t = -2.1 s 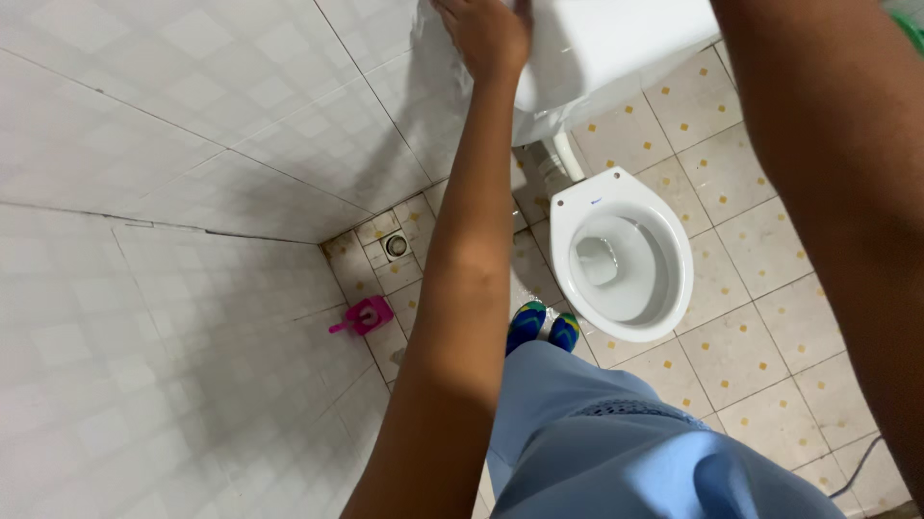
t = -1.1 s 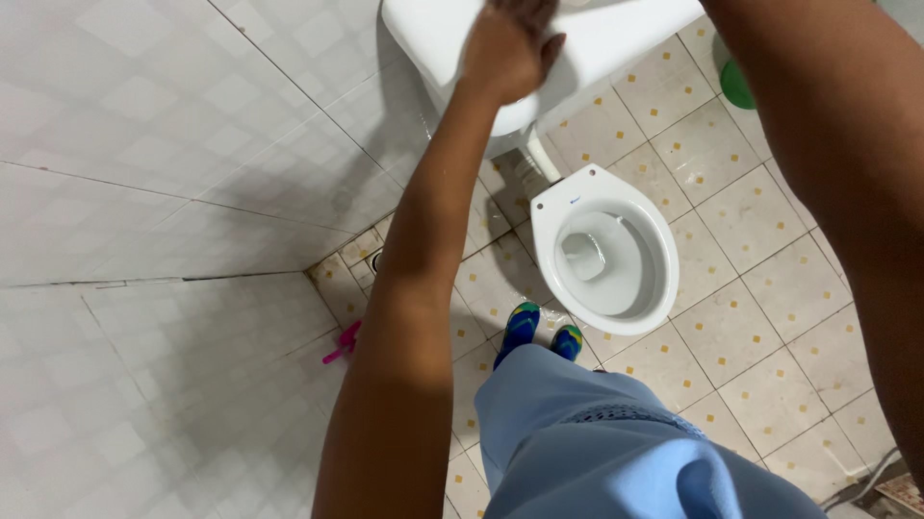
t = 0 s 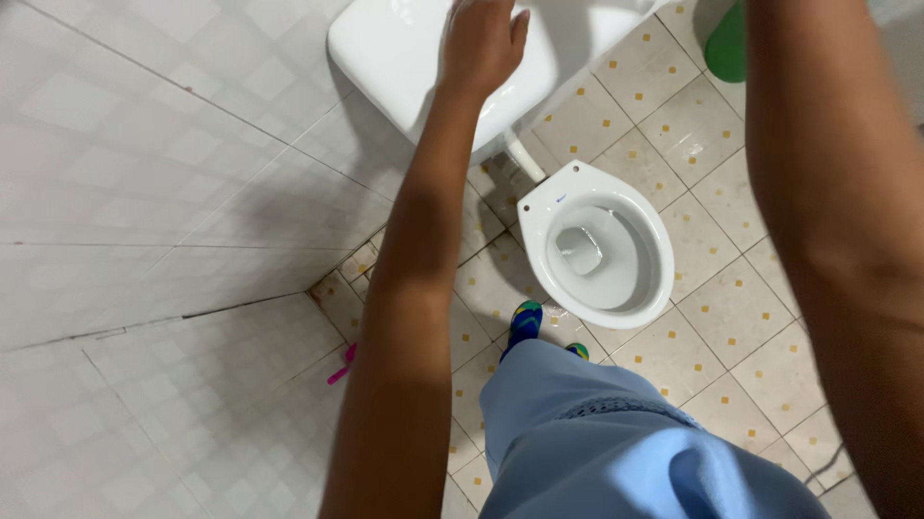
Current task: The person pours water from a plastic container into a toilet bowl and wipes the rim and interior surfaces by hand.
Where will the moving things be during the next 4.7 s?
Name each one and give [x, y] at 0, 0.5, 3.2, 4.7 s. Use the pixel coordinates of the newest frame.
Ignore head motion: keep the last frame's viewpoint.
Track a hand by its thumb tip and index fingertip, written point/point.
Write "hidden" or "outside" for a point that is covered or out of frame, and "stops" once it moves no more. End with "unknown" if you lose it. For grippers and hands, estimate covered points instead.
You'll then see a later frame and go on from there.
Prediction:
clear plastic jug: hidden hidden [708, 37] [660, 320]
left hand: [525, 8]/outside [618, 83]/[612, 76] [611, 289]/[567, 270] [634, 346]/[614, 314]

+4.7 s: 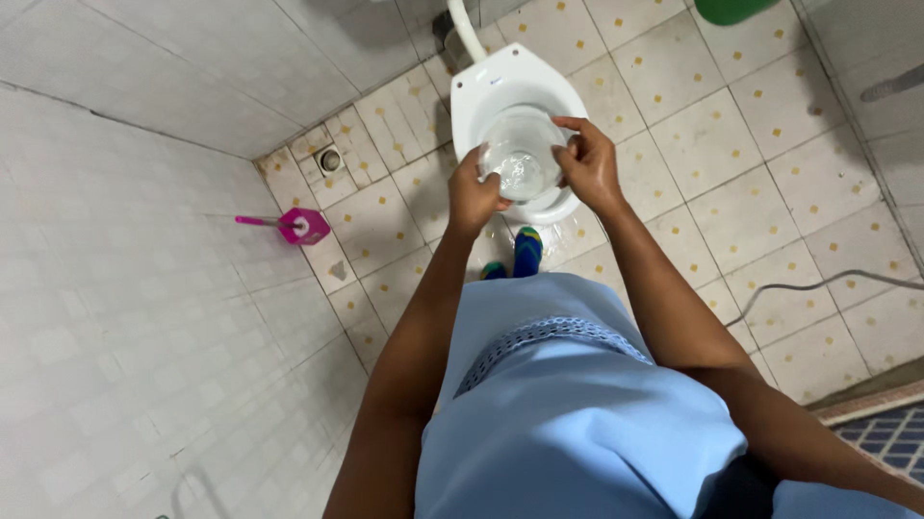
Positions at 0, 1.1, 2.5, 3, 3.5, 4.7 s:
clear plastic jug: [523, 153] [581, 167] [552, 121] [523, 73] [522, 116] [533, 132]
left hand: [494, 176]/[486, 146] [496, 226]/[483, 221] [480, 148]/[469, 143] [473, 67]/[444, 40] [436, 36]/[409, 7] [441, 26]/[427, 0]
right hand: [555, 152]/[555, 124] [596, 133]/[596, 137] [565, 74]/[567, 76] [540, 43]/[547, 46] [537, 73]/[539, 83] [549, 90]/[554, 96]

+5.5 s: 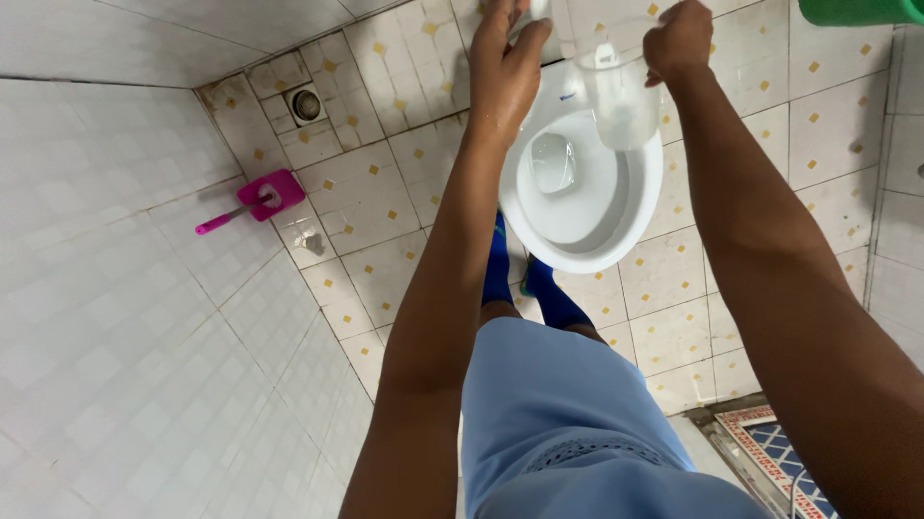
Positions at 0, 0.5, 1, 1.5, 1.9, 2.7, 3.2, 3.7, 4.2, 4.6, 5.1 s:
clear plastic jug: [619, 84] [612, 170] [608, 51] [620, 176] [555, 71] [636, 154] [755, 223] outside outside outside outside
left hand: [542, 25]/outside [544, 25]/outside outside [489, 65]/[492, 62] [483, 84]/[486, 83] [460, 166]/[460, 158] [712, 229]/[694, 200] [852, 204]/[885, 164] outside outside outside
right hand: [664, 40]/[664, 29] [648, 107]/[648, 112] outside [658, 139]/[651, 124] [603, 45]/[621, 38] [679, 164]/[689, 135] [797, 246]/[816, 223] outside outside outside outside

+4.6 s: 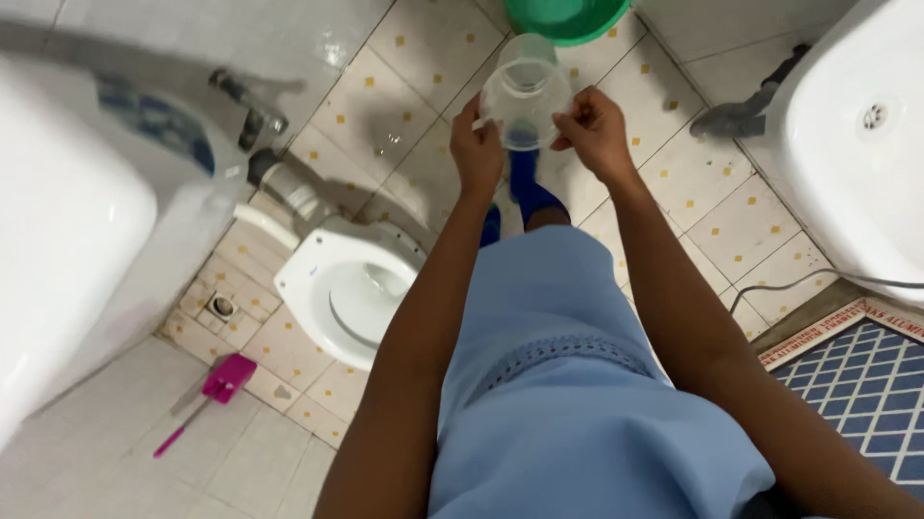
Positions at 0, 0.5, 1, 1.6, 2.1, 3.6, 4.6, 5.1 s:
clear plastic jug: [525, 94] [507, 24] [487, 47] [494, 108] [499, 104] [441, 31] [269, 216] [234, 338]
left hand: [491, 124]/[481, 96] [499, 58]/[476, 44] [493, 67]/[477, 67] [483, 95]/[472, 99] [489, 106]/[479, 108] [413, 42]/[395, 2] [216, 263]/[186, 229] [187, 387]/[149, 366]
right hand: [558, 115]/[574, 117] [533, 27]/[539, 25] [503, 50]/[512, 46] [482, 130]/[484, 126] [489, 120]/[491, 115] [483, 32]/[497, 25] [339, 200]/[365, 184] [250, 307]/[295, 277]

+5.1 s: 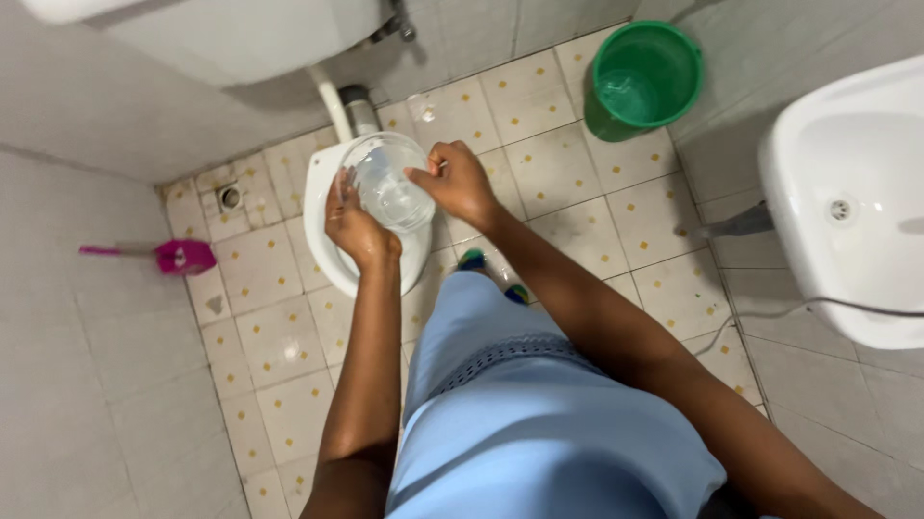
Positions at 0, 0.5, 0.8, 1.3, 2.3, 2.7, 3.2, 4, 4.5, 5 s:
clear plastic jug: [388, 182] [354, 230] [319, 248] [334, 253] [287, 301] [218, 286] [191, 250] [215, 201] [236, 154] [238, 124]
left hand: [352, 186]/[345, 167] [320, 240]/[314, 222] [284, 253]/[278, 232] [306, 263]/[295, 234] [259, 301]/[259, 280] [183, 294]/[185, 266] [151, 254]/[157, 229] [182, 206]/[185, 187] [202, 148]/[210, 135] [206, 102]/[215, 100]
right hand: [409, 173]/[435, 176] [387, 227]/[394, 232] [359, 242]/[368, 249] [373, 251]/[378, 259] [318, 293]/[321, 305] [254, 283]/[254, 289] [233, 241]/[241, 244] [269, 165]/[263, 175] [300, 118]/[279, 116] [286, 93]/[269, 91]

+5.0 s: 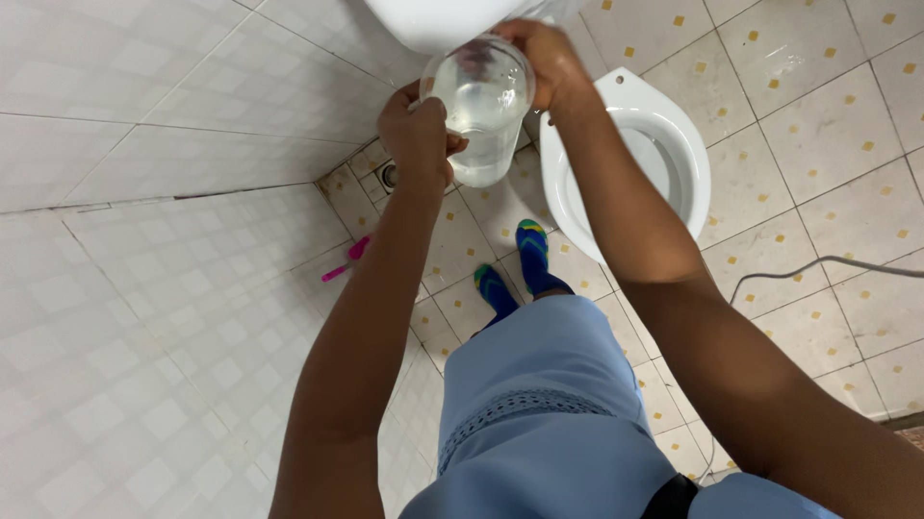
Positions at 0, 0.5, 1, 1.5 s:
clear plastic jug: [479, 108] [499, 99] [531, 83] [562, 49]
left hand: [437, 96]/[437, 87] [449, 64]/[455, 71] [483, 48]/[487, 52] [514, 16]/[518, 21]
right hand: [505, 28]/[480, 36] [507, 22]/[483, 32] outside/[531, 7] outside

